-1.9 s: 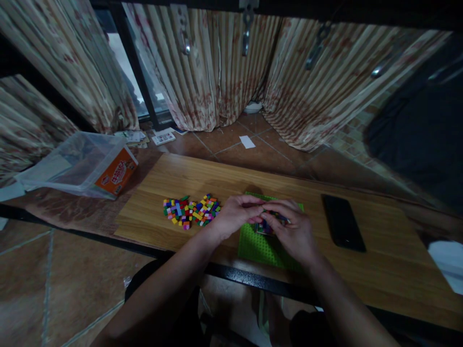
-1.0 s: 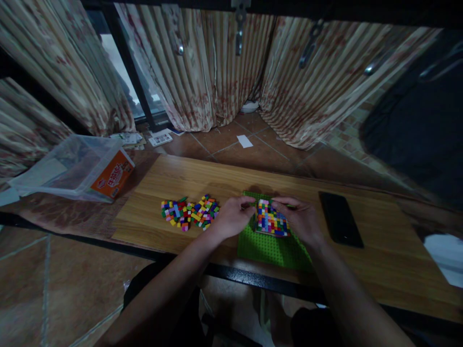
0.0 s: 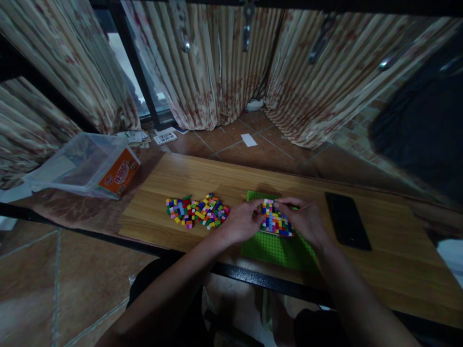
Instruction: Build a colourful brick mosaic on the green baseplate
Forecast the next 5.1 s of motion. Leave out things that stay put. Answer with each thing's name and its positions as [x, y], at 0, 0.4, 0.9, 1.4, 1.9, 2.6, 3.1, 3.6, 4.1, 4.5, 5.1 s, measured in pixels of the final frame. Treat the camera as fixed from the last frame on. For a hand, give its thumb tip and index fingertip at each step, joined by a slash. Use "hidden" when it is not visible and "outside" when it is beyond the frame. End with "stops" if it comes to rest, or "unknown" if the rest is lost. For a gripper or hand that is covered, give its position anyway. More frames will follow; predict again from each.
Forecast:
pile of loose colourful bricks: [197, 211] [197, 211] [197, 211] [203, 215] [208, 210] [209, 211] [207, 208] stops
small purple brick: hidden hidden hidden hidden hidden hidden hidden [215, 196] [247, 210] [285, 202] hidden
left hand: [264, 217]/[269, 203] [230, 196]/[238, 191] [171, 210]/[171, 196] [187, 224]/[193, 201] [199, 212]/[207, 197] [197, 202]/[198, 192] [197, 199]/[201, 190] [194, 200]/[200, 193] [201, 198]/[207, 192] [239, 207]/[243, 196] [258, 218]/[275, 199]
right hand: [276, 203]/[275, 204] [288, 201]/[287, 198] [232, 241]/[233, 220] [214, 230]/[227, 204] [225, 213]/[224, 201] [229, 198]/[224, 200] [214, 202]/[210, 197] [216, 198]/[213, 197] [249, 210]/[245, 205] [289, 204]/[283, 193] [283, 203]/[275, 186]

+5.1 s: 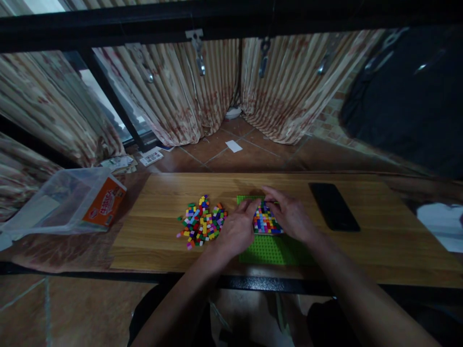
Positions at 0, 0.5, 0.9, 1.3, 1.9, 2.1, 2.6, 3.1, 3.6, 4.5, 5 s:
small orange brick: hidden hidden hidden hidden [240, 200] [252, 206] [256, 209] [275, 199] [268, 204] [266, 204] hidden
left hand: [249, 222]/[261, 201] [248, 225]/[264, 203] [250, 223]/[261, 202] [222, 204]/[217, 205] [239, 205]/[242, 193] [250, 211]/[253, 196] [257, 212]/[256, 202] [243, 209]/[248, 200] [245, 209]/[249, 203] [247, 211]/[251, 205] [246, 208]/[249, 201]
right hand: [269, 203]/[259, 188] [269, 203]/[260, 188] [268, 205]/[263, 189] [272, 204]/[267, 193] [268, 203]/[262, 198] [258, 209]/[252, 205] [260, 210]/[253, 211] [279, 199]/[272, 200] [271, 203]/[266, 206] [269, 203]/[264, 208] [273, 201]/[267, 201]

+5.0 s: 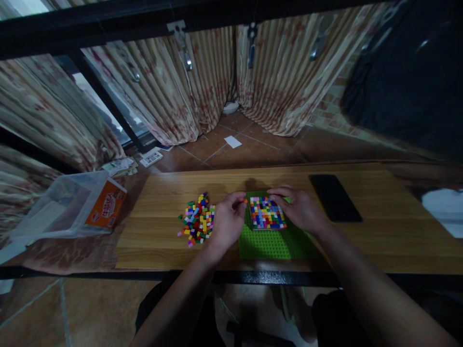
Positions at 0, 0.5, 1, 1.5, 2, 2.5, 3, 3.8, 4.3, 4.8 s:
small orange brick: [245, 200] [254, 206] [277, 193] [270, 198] [267, 198] [268, 198] hidden hidden hidden hidden
small purple brick: hidden hidden hidden hidden hidden hidden hidden [215, 189] [254, 202] [256, 203]
left hand: [244, 204]/[248, 196] [253, 208]/[255, 197] [247, 204]/[249, 196] [244, 205]/[248, 199] [246, 208]/[250, 203] [238, 202]/[242, 198] [195, 193]/[198, 193] [213, 192]/[218, 190] [251, 208]/[254, 195] [252, 208]/[255, 199]
right hand: [271, 196]/[266, 196] [260, 207]/[249, 205] [278, 196]/[276, 195] [270, 197]/[269, 198] [269, 199]/[268, 200] [269, 200]/[267, 200] [279, 193]/[278, 190] [279, 189]/[277, 189] [258, 207]/[252, 204] [258, 207]/[250, 205]

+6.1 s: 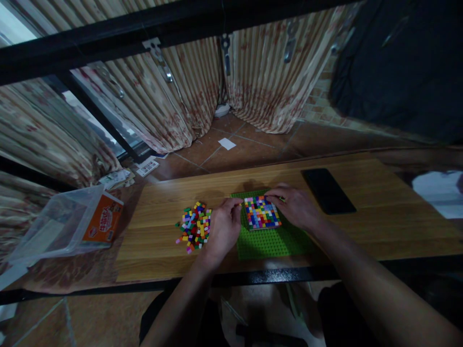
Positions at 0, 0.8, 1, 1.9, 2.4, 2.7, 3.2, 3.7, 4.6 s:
small yellow brick: [241, 204] [243, 204] [243, 205] [251, 210] [253, 208] [275, 191] [269, 196] stops
left hand: [238, 208]/[245, 202] [242, 209]/[246, 201] [241, 209]/[245, 199] [254, 213]/[253, 202] [253, 211]/[254, 202] [244, 205]/[245, 201] [246, 208]/[247, 203] [246, 208]/[248, 204] [248, 211]/[251, 207]
right hand: [268, 197]/[263, 201] [267, 197]/[262, 201] [270, 195]/[265, 193] [254, 212]/[247, 213] [257, 209]/[253, 209] [276, 192]/[275, 192] [272, 196]/[268, 197] stops

